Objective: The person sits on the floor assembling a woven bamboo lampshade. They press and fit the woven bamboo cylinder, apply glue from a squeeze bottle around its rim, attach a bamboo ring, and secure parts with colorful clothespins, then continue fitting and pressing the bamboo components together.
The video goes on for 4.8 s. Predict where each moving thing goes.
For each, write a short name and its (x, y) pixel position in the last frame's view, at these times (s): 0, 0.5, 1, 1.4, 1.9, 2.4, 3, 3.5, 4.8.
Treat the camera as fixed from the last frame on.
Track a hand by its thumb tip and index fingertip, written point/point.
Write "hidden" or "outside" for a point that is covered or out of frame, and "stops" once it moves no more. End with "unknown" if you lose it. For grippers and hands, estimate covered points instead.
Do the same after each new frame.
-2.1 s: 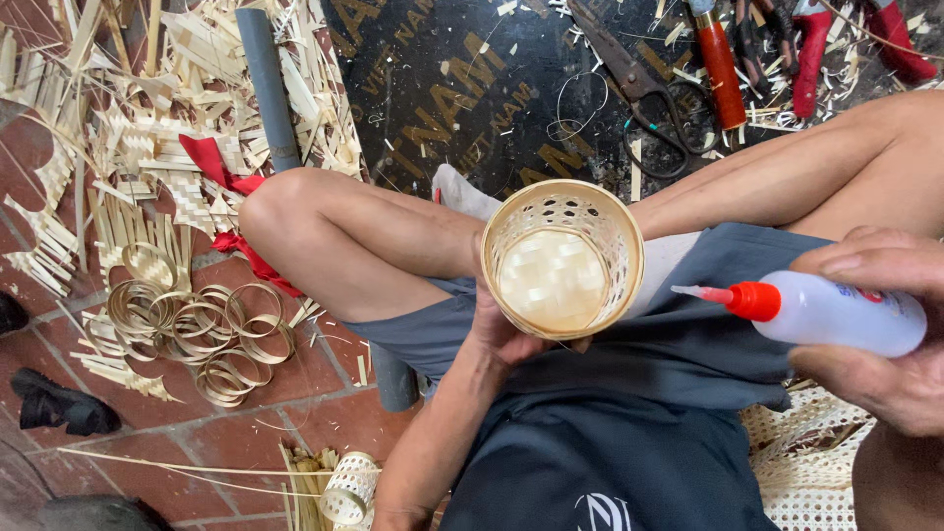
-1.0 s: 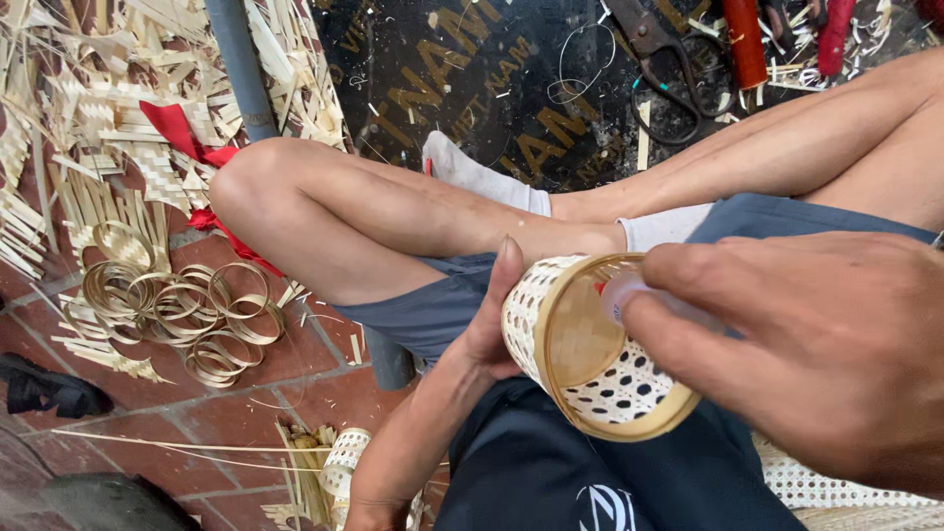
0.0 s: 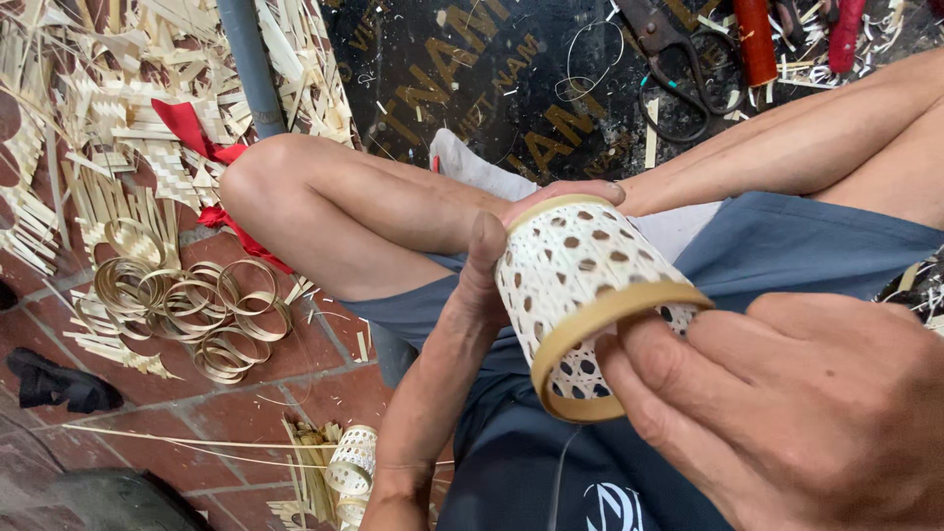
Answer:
woven bamboo cylinder lampshade: (593, 302) (598, 311) (605, 284) (524, 108) (565, 123) (472, 145) (507, 160) (555, 177) outside
glue squeeze bottle with red cap: (610, 288) (594, 289) (630, 271) (765, 221) (644, 227) (723, 182) (713, 181) (674, 174) outside
left hand: (469, 224)/(604, 195) (519, 193)/(640, 216) (498, 236)/(620, 242) (447, 187)/(602, 146) (468, 185)/(633, 156) (443, 229)/(577, 132) (458, 210)/(583, 137) (481, 210)/(614, 155) (586, 81)/outside
right hand: (650, 406)/(610, 336) (670, 354)/(626, 279) (679, 315)/(674, 243) (723, 246)/(701, 166) (646, 248)/(680, 187) (723, 208)/(786, 143) (707, 205)/(766, 146) (675, 192)/(711, 155) outside

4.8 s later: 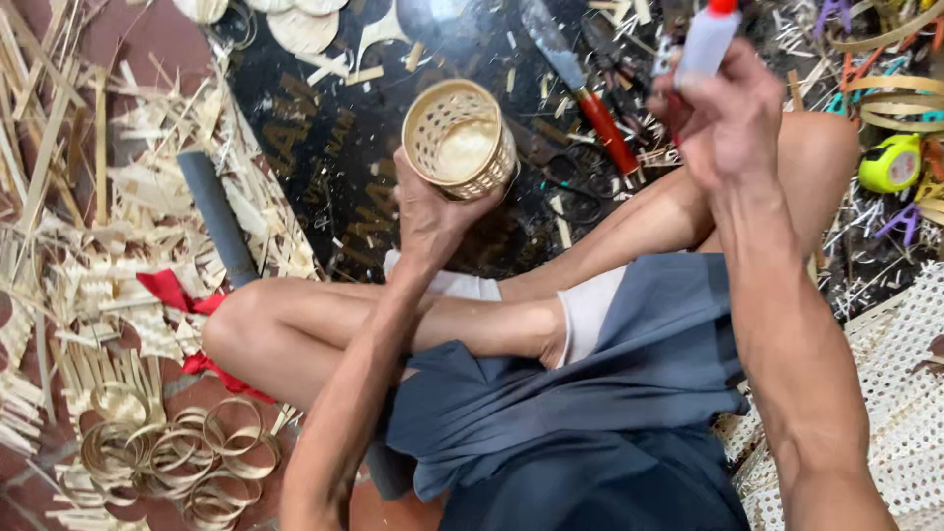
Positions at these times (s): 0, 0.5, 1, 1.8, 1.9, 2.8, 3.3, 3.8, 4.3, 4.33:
woven bamboo cylinder lampshade: (459, 140) (465, 161) (465, 161) (502, 251) (503, 247) (515, 251) (510, 250) stops
left hand: (495, 189)/(435, 141) (424, 197)/(411, 167) (452, 150)/(451, 144) (518, 305)/(510, 285) (518, 290)/(509, 272) (503, 247)/(500, 223) (498, 240)/(489, 221) (531, 281)/(515, 255) (522, 284)/(510, 261) (522, 284)/(510, 260)

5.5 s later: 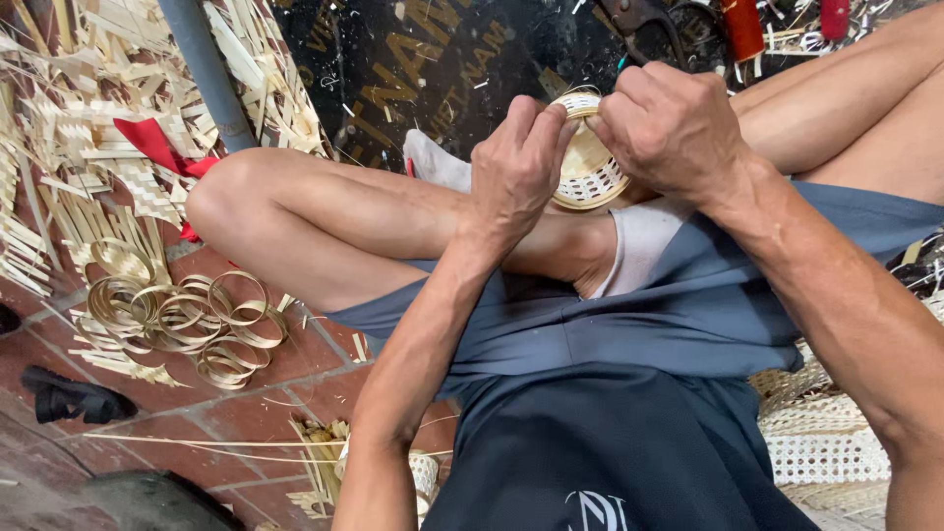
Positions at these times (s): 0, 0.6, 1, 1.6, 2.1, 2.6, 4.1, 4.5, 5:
woven bamboo cylinder lampshade: (586, 150) (576, 143) (573, 137) (576, 148) (574, 151) (565, 124) stops
left hand: (570, 123)/(562, 110) (537, 125)/(533, 99) (527, 135)/(525, 111) (560, 121)/(552, 98) (561, 125)/(547, 128) (510, 115)/(511, 88) (519, 120)/(521, 97) (522, 141)/(521, 115) (527, 145)/(521, 124)
right hand: (598, 117)/(627, 126) (669, 106)/(666, 85) (635, 102)/(627, 89) (589, 109)/(593, 93) (591, 109)/(598, 90) (628, 99)/(626, 82) (635, 113)/(630, 100) (621, 118)/(624, 98) (611, 127)/(618, 100)

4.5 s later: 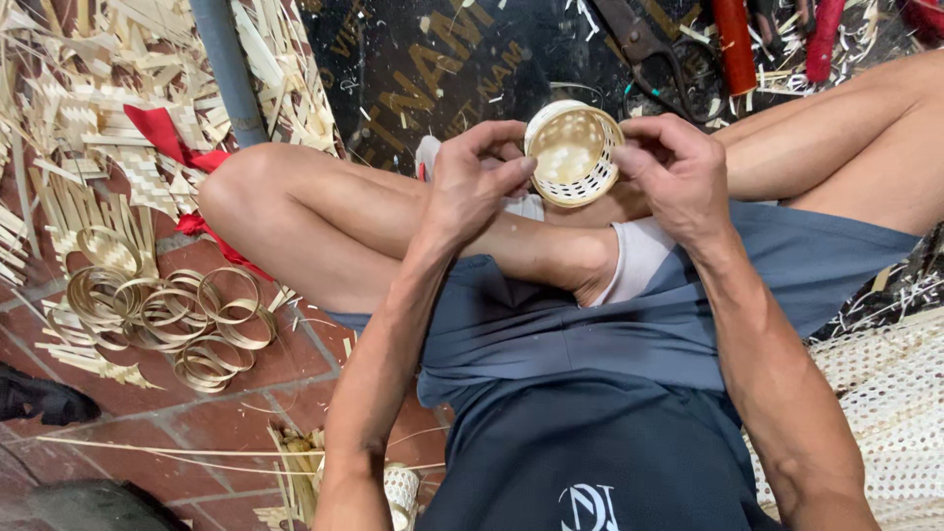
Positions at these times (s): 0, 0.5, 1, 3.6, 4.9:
woven bamboo cylinder lampshade: (572, 153) (570, 151) (585, 119) (524, 139) (538, 152)
glue squeeze bottle with red cap: hidden hidden hidden outside (704, 182)
left hand: (529, 160)/(528, 136) (533, 164)/(528, 144) (518, 152)/(528, 140) (562, 225)/(449, 143) (561, 240)/(463, 163)
right hand: (622, 145)/(624, 127) (612, 153)/(618, 129) (622, 170)/(645, 127) outside (682, 185)/(713, 130)

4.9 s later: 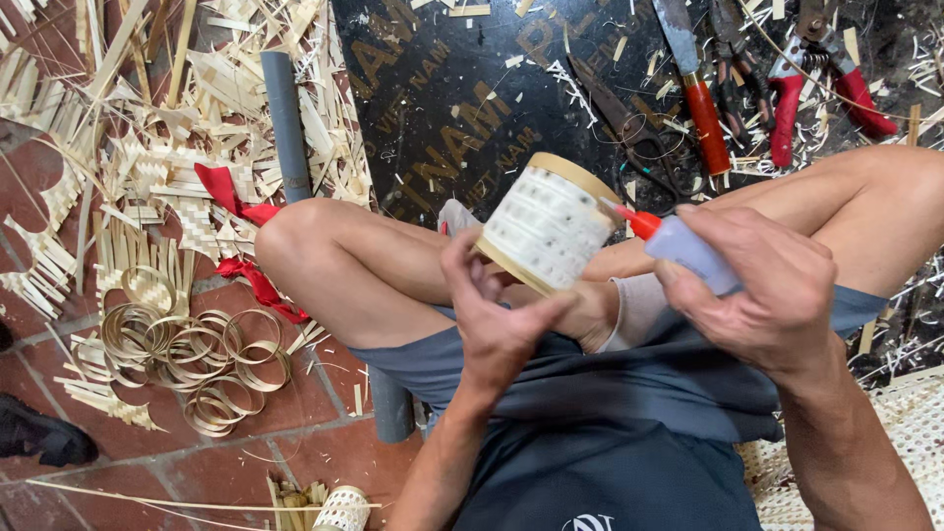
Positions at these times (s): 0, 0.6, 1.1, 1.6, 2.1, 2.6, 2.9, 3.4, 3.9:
woven bamboo cylinder lampshade: (549, 223) (565, 236) (567, 239) (549, 251) (554, 249) (548, 230) (555, 230) (568, 238) (566, 236)
glue squeeze bottle with red cap: (686, 252) (675, 253) (691, 256) (674, 263) (668, 264) (721, 252) (699, 257) (676, 257) (688, 261)
left hand: (568, 297)/(484, 229) (498, 258)/(564, 237) (485, 258)/(588, 256) (503, 272)/(589, 273) (498, 274)/(597, 277) (516, 288)/(496, 218) (550, 284)/(555, 264) (563, 293)/(590, 286) (557, 293)/(586, 287)
right hand: (669, 254)/(690, 212) (654, 256)/(678, 220) (677, 262)/(694, 229) (658, 270)/(681, 232) (655, 264)/(676, 232) (703, 250)/(728, 216) (681, 258)/(708, 230) (660, 260)/(681, 229) (667, 260)/(690, 232)

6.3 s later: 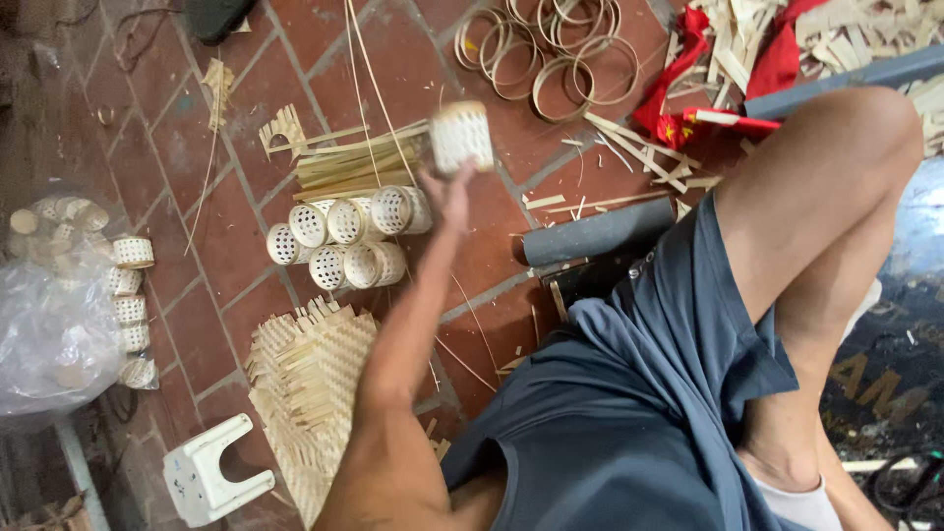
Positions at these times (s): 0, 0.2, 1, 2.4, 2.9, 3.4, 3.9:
woven bamboo cylinder lampshade: (460, 139) (463, 192) (496, 243) hidden hidden hidden hidden
left hand: (472, 162)/(429, 159) (485, 215)/(443, 210) (626, 284)/(620, 278) (851, 410)/(852, 402) (832, 420)/(850, 421) (847, 427)/(861, 420) outside
right hand: (917, 341)/(923, 334) (902, 317)/(906, 311) outside outside outside outside outside

